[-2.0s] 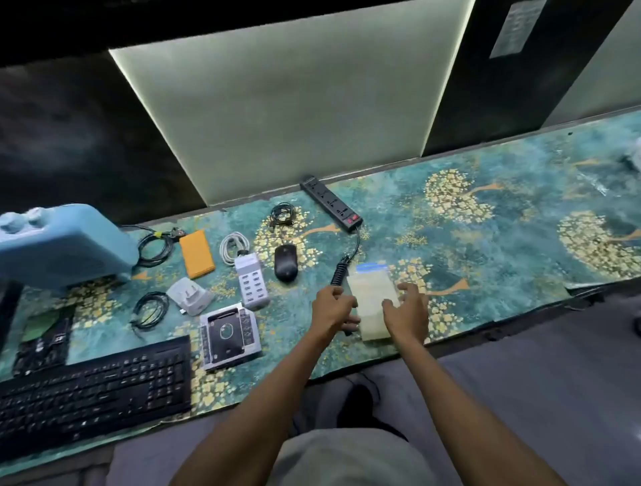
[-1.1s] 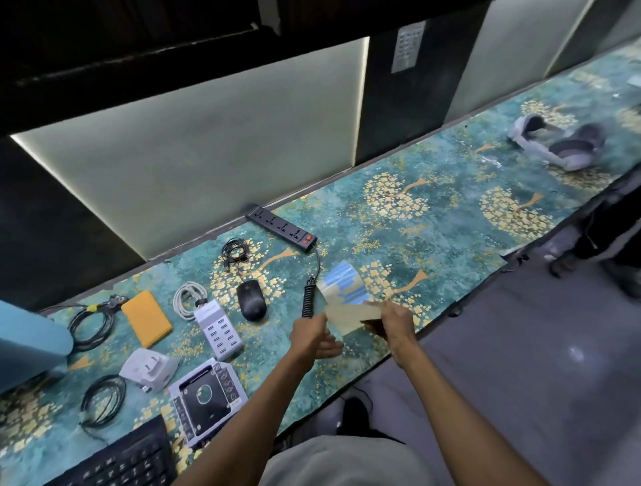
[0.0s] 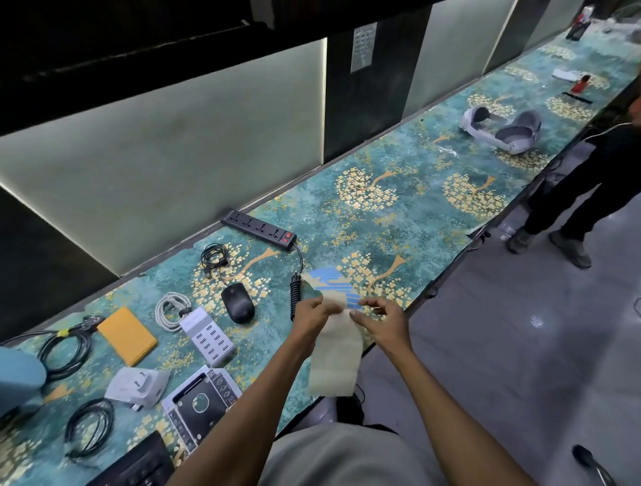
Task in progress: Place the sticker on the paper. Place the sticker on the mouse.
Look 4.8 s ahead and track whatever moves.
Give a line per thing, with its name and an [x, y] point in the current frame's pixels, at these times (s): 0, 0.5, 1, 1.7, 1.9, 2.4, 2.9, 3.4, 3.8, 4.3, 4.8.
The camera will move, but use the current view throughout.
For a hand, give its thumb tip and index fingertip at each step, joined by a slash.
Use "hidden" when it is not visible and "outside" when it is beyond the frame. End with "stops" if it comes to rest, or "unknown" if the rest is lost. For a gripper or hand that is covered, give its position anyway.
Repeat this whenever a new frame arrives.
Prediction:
sticker sheet with blue labels: [335, 336] [343, 336] [343, 332] [342, 331] [350, 329] [346, 325] [350, 325] [355, 312] stops
black wired mouse: [237, 303] [237, 303] [237, 303] [237, 303] [237, 303] [237, 303] [237, 303] [237, 303] [237, 303] [238, 294] [244, 315]
left hand: [343, 310]/[343, 312] [339, 311]/[341, 306] [352, 306]/[340, 308] [368, 302]/[351, 304] [365, 302]/[356, 302] [354, 299]/[348, 300] [349, 298]/[340, 295] [275, 324]/[271, 320] [237, 335]/[233, 331] [253, 297]/[224, 288] [231, 317]/[245, 318]
right hand: [353, 313]/[360, 304] [353, 310]/[356, 308] [357, 311]/[364, 304] [368, 304]/[366, 306] [372, 300]/[370, 301] [361, 292]/[368, 292] [380, 284]/[377, 289] [306, 309]/[309, 309] [267, 318]/[270, 317] [271, 306]/[275, 303] [248, 317]/[260, 310]

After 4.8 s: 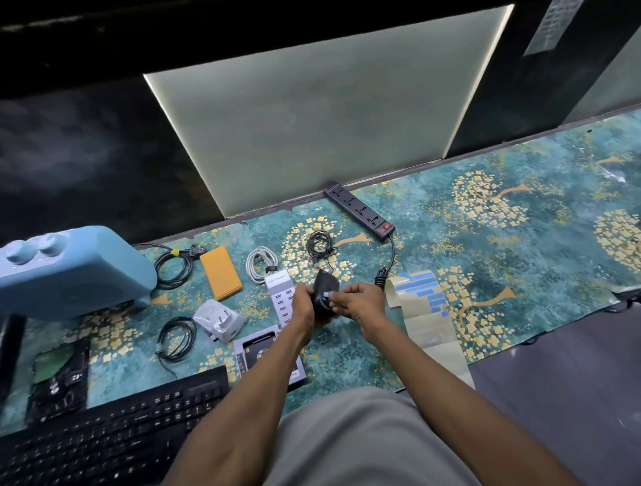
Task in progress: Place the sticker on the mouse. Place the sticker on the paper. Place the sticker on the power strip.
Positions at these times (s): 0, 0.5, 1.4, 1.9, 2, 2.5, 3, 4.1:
sticker sheet with blue labels: [431, 329] [431, 329] [421, 335] [419, 335] [419, 333] [429, 327] [420, 318] [420, 318]
black wired mouse: [324, 294] [332, 284] [339, 297] stops
black power strip: [359, 210] [359, 210] [359, 210] [359, 210] [359, 210] [359, 210] [359, 210] [333, 214]
left hand: [312, 291]/[325, 297] [332, 285]/[324, 288] [458, 313]/[435, 312] [446, 314]/[431, 307] [452, 306]/[449, 307] [449, 285]/[433, 286] [388, 257]/[368, 253] [333, 231]/[346, 226]
right hand: [329, 297]/[342, 295] [345, 312]/[355, 314] [442, 314]/[457, 310] [440, 312]/[453, 308] [437, 311]/[450, 306] [466, 293]/[468, 296] [431, 279]/[430, 277] [377, 237]/[376, 235]

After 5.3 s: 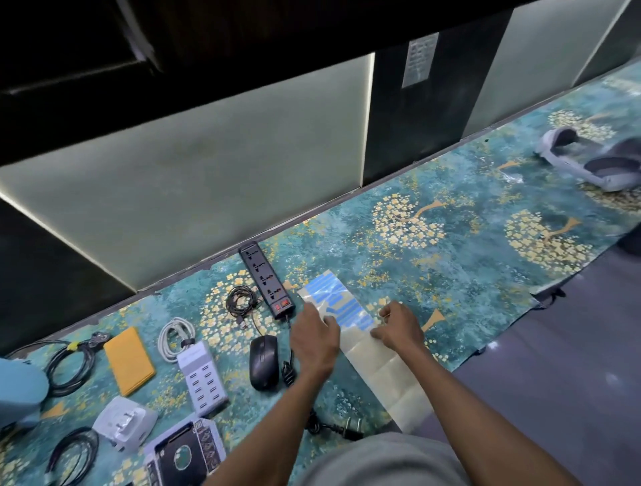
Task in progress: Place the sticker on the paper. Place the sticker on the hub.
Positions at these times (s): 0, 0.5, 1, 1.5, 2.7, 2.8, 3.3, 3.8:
sticker sheet with blue labels: [364, 348] [369, 356] [365, 360] [361, 367] [359, 358] stops
white multi-port USB hub: [202, 378] [202, 378] [202, 378] [202, 378] [202, 378] [201, 368] [200, 363] [191, 376]
small blue sticker: hidden hidden hidden hidden [238, 382] [238, 381] [208, 386] [176, 391]
left hand: [328, 318]/[316, 319] [356, 343]/[338, 350] [369, 342]/[368, 340] [365, 344]/[350, 336] [206, 396]/[180, 391] [220, 388]/[170, 382] [178, 364]/[194, 366] [169, 387]/[183, 390]
right hand: [374, 333]/[382, 318] [370, 349]/[382, 330] [366, 343]/[373, 330] [369, 339]/[372, 339] [241, 386]/[247, 375] [243, 387]/[246, 382] [217, 382]/[218, 377] [186, 392]/[192, 392]

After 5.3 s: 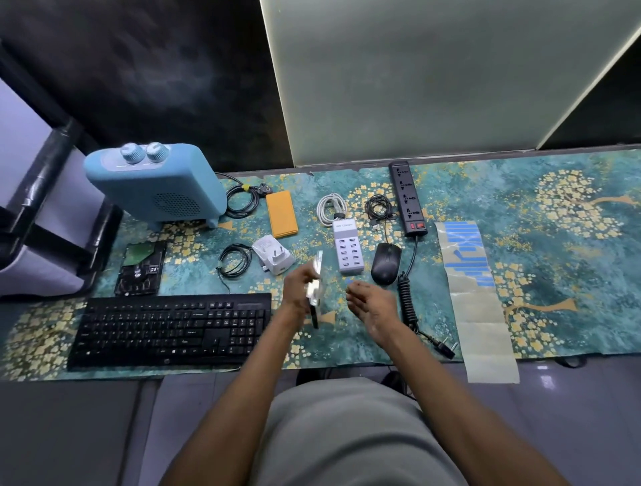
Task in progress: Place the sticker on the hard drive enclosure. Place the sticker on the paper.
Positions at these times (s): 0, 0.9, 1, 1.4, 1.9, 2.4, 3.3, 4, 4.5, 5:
sticker sheet with blue labels: [476, 299] [476, 299] [476, 299] [476, 299] [476, 299] [477, 301] [473, 343] [443, 329] [441, 337] [498, 288]
silver and black hard drive enclosure: [316, 289] [312, 270] [308, 271] [306, 293] stops
left hand: [319, 274]/[323, 274] [307, 265]/[324, 258] [313, 260]/[318, 257] [341, 303]/[306, 267] [415, 299]/[412, 291] [466, 318]/[449, 309] [517, 314]/[514, 311] [491, 314]/[483, 312] [506, 320]/[496, 311] [468, 277]/[468, 262]
right hand: [348, 287]/[349, 287] [310, 289]/[329, 296] [312, 303]/[332, 307] [358, 306]/[369, 312] [465, 328]/[474, 327] [504, 360]/[506, 362] [499, 385]/[502, 373] [481, 322]/[490, 321] [503, 327]/[500, 332] [500, 326]/[498, 321]

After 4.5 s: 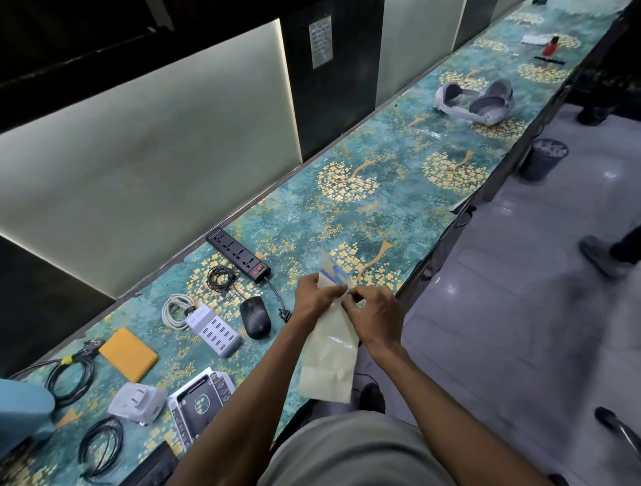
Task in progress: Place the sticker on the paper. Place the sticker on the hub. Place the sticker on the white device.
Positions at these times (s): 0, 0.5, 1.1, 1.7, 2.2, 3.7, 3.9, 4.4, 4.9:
sticker sheet with blue labels: [330, 336] [341, 268] [338, 258] stops
white multi-port USB hub: [214, 330] [214, 330] [214, 330] [208, 324] [190, 333] [217, 324] stops
white plug-in device: [136, 403] [136, 403] [136, 403] [136, 403] [136, 403] [132, 388] [133, 379] [151, 382] [130, 408]
left hand: [348, 290]/[340, 288] [312, 279]/[306, 268] [237, 332]/[238, 330] [235, 318]/[191, 334] [182, 348]/[195, 339] [118, 389]/[114, 394] [98, 387]/[104, 392] [124, 382]/[129, 386] [63, 398]/[119, 395]
right hand: [349, 296]/[352, 300] [346, 297]/[343, 295] [275, 331]/[275, 327] [236, 314]/[235, 315] [238, 320]/[236, 320] [186, 358]/[184, 358] [169, 361]/[167, 360] [150, 375]/[166, 362] [143, 408]/[148, 390]

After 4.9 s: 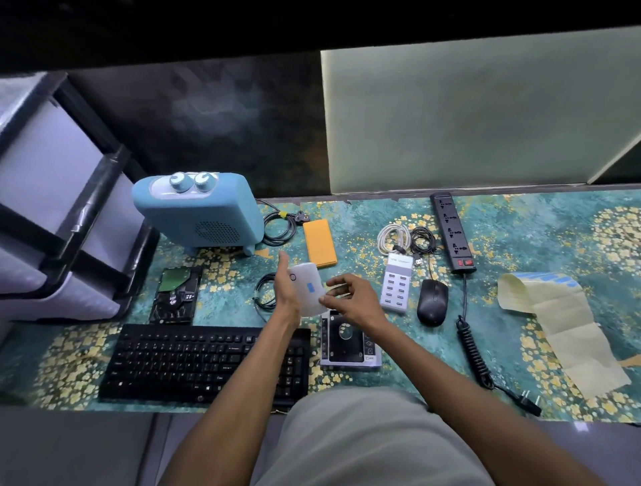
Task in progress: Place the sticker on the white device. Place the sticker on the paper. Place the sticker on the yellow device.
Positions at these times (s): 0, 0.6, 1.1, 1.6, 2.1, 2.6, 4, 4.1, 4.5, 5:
sticker sheet with blue labels: [565, 324] [565, 324] [565, 324] [565, 324] [560, 321] [542, 324] stops
white plug-in device: [307, 289] [230, 290] stops
coiled black USB cable: [265, 293] [265, 293] [284, 287] [270, 291] stops
small blue sticker: [311, 288] [229, 294] stops
left hand: [287, 249]/[310, 275] [242, 289]/[214, 283] [263, 267]/[250, 263] [463, 278]/[450, 277] [565, 292]/[550, 299] [560, 270]/[564, 277] [512, 265]/[501, 277] [482, 267]/[480, 278] [364, 286]/[367, 287] [329, 254]/[302, 230]
right hand: [321, 301]/[329, 290] [260, 304]/[260, 302] [300, 290]/[300, 289] [478, 308]/[475, 308] [601, 325]/[608, 317] [574, 292]/[584, 278] [539, 287]/[533, 283] [512, 291]/[506, 288] [404, 290]/[401, 292] [369, 267]/[369, 267]

